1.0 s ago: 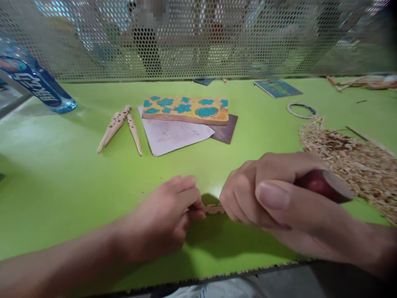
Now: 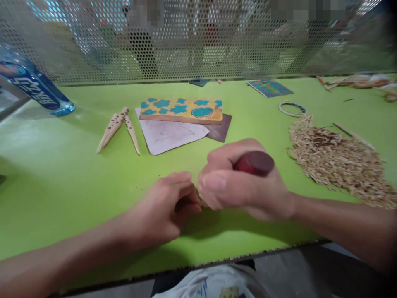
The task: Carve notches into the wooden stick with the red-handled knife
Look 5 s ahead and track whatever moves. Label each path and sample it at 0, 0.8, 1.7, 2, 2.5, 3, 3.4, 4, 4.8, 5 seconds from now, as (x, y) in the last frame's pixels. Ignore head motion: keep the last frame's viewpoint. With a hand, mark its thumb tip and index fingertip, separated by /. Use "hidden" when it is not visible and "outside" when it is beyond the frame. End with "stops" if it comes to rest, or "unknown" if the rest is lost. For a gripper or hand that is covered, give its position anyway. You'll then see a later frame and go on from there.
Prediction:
red-handled carving knife: (249, 164) (269, 173) (290, 176) hidden (285, 177) (302, 203) hidden (259, 163) (234, 196) (227, 196)
notched wooden stick: (204, 204) (204, 203) (205, 203) (204, 203) (205, 202) (205, 202) (207, 203) (207, 199) (207, 184) (218, 200)

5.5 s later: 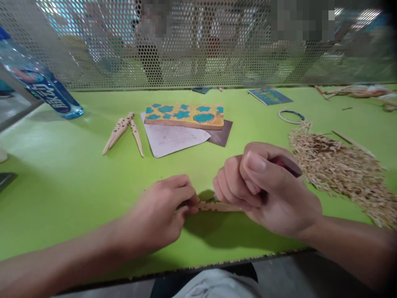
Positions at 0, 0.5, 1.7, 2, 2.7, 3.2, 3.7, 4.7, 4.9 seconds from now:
red-handled carving knife: (284, 164) (266, 150) (265, 149) (295, 186) (276, 162) (271, 154) (278, 175) (294, 188) hidden
notched wooden stick: (218, 207) (218, 207) (217, 206) (218, 208) (218, 211) (221, 211) (211, 210) (208, 209) (207, 210)
right hand: (244, 159)/(269, 191) (236, 149)/(260, 180) (227, 147)/(254, 181) (241, 161)/(290, 203) (227, 155)/(264, 187) (226, 168)/(263, 203) (224, 160)/(254, 191) (226, 177)/(272, 219) (241, 204)/(277, 259)

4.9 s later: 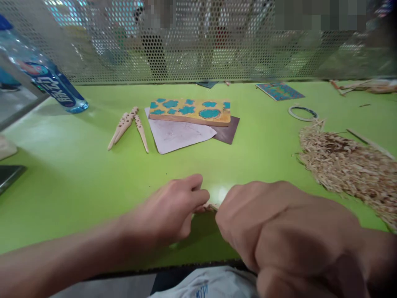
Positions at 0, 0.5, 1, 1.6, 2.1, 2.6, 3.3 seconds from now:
red-handled carving knife: hidden (237, 183) (215, 198) (212, 201) (212, 199) (290, 185) (223, 193)
notched wooden stick: (211, 208) (231, 209) (227, 207) (223, 206) (225, 206) stops
left hand: (189, 207)/(193, 219) (188, 206)/(197, 214) stops
right hand: (257, 208)/(290, 265) (280, 126)/(308, 179) (253, 152)/(277, 193) unknown

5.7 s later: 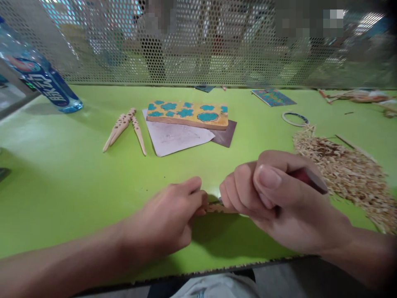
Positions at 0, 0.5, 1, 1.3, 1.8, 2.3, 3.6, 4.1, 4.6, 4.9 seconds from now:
red-handled carving knife: (304, 178) (224, 188) (304, 178) (312, 192) (310, 194) (277, 196) (245, 192) (244, 216) hidden hidden
notched wooden stick: hidden (227, 208) (219, 208) (213, 208) (212, 208) (234, 214) (204, 195) (202, 213) stops
right hand: (248, 164)/(283, 205) (242, 137)/(267, 175) (251, 166)/(285, 202) (260, 193)/(293, 220) (246, 194)/(291, 223) unknown

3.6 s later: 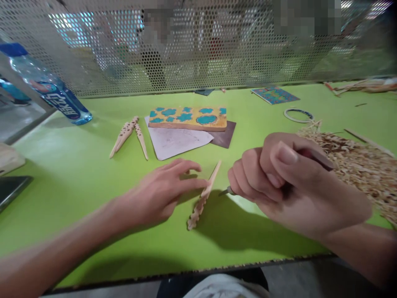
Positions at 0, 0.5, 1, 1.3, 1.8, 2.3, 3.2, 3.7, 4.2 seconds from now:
red-handled carving knife: (230, 190) (223, 211) (272, 186) (264, 189) hidden (273, 193) hidden (289, 210) (287, 215)
notched wooden stick: (204, 196) (202, 214) (203, 215) (204, 216) (204, 217) (204, 217) (204, 220) stops
left hand: (186, 190)/(207, 192) (200, 208)/(203, 212) (201, 203)/(205, 211) (200, 202)/(202, 212) (199, 204)/(203, 212) (199, 203)/(202, 212) (203, 205)/(202, 213) stops

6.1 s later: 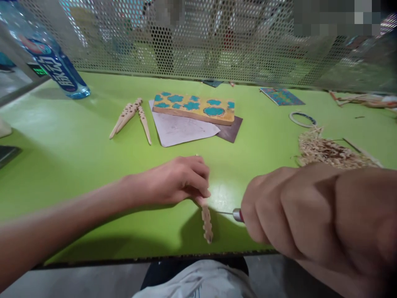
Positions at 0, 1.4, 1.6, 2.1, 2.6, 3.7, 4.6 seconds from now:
red-handled carving knife: (239, 215) (321, 207) hidden (316, 184) (218, 213) hidden (322, 197)

